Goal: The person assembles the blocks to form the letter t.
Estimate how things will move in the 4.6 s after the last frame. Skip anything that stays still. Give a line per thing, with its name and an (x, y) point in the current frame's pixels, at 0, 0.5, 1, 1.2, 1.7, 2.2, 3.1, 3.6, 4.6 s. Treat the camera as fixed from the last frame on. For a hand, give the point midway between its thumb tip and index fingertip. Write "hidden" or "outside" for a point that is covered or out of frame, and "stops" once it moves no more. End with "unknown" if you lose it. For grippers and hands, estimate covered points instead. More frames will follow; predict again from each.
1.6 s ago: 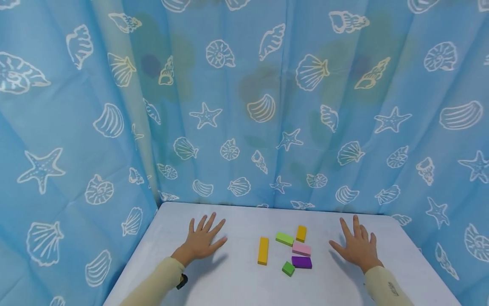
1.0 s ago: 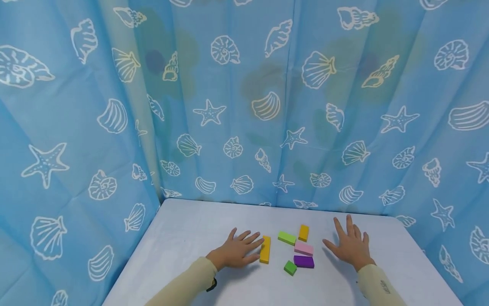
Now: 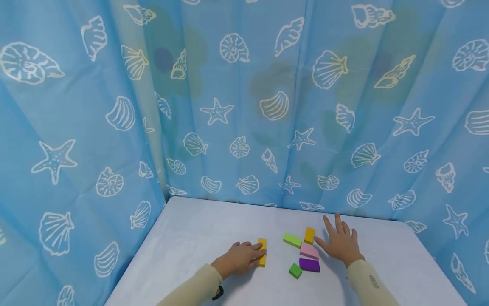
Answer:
light green rectangular block: (293, 241) (293, 241) (293, 241) (293, 241) (289, 239) (283, 239) (280, 239) (275, 236) (262, 233)
right hand: (321, 226) (306, 223) (298, 225) (296, 230) (292, 235) (287, 235) (287, 234) (282, 232) (270, 229)

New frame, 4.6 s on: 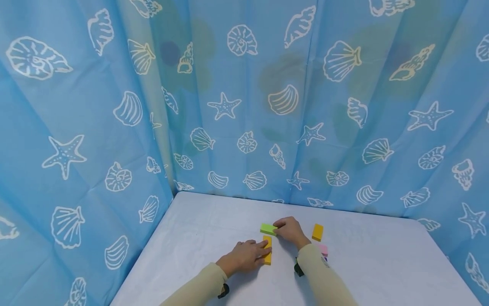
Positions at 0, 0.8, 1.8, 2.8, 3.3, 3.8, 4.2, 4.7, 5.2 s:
light green rectangular block: (269, 229) (261, 229) stops
right hand: (277, 225) (269, 226) (268, 227) (268, 227) (268, 226) (272, 222) (282, 218) (299, 217) (310, 216)

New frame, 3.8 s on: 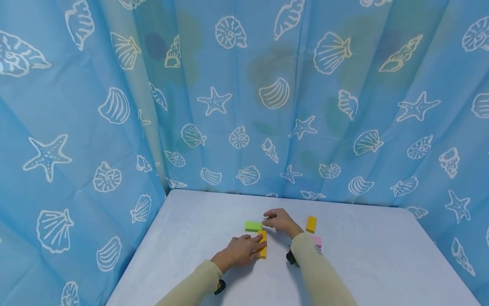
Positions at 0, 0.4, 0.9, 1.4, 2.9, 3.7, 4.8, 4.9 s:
short yellow rectangular block: (311, 224) (311, 224) (311, 224) (311, 224) (309, 225) (309, 227) (299, 227) (298, 227)
right hand: (266, 216) (276, 213) (292, 211) (303, 209) (309, 220) (313, 221) (305, 223) (304, 223)

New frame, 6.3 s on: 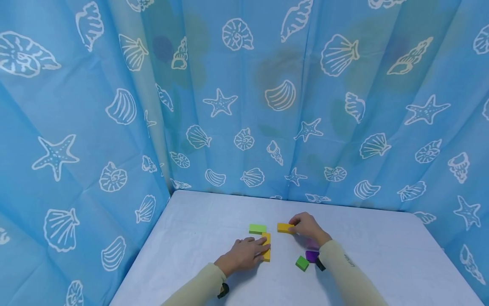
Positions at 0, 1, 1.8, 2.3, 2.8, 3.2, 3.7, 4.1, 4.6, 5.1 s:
short yellow rectangular block: (286, 229) (278, 230) (276, 230) stops
right hand: (291, 224) (283, 226) (281, 226) (281, 226) (280, 227) (280, 227) (279, 227) (275, 221) (271, 222) (270, 222)

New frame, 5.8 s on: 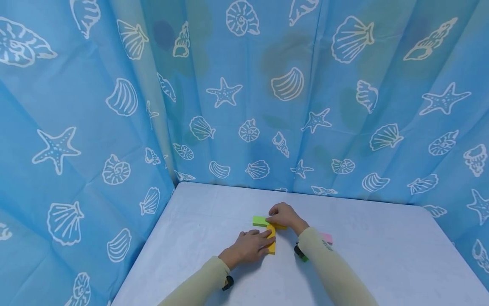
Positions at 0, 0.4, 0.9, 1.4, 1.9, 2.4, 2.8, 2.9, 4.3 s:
right hand: (270, 215) (271, 215) (270, 216) (270, 216) (274, 212) (286, 212) (294, 213) (296, 213) (317, 226)

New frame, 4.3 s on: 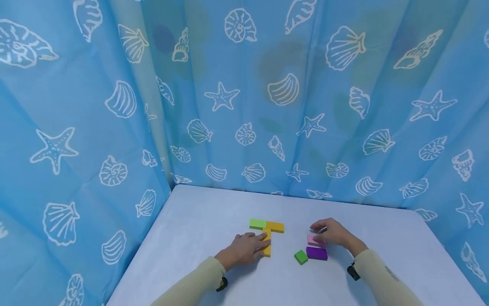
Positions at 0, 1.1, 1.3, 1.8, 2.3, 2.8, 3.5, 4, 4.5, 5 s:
pink rectangular block: (316, 240) (316, 240) (316, 240) (314, 237) (309, 234) (309, 234) (307, 232) (302, 231) (297, 228) (293, 223)
right hand: (312, 229) (316, 232) (316, 232) (315, 231) (308, 225) (306, 229) (305, 226) (303, 227) (297, 222) (294, 219)

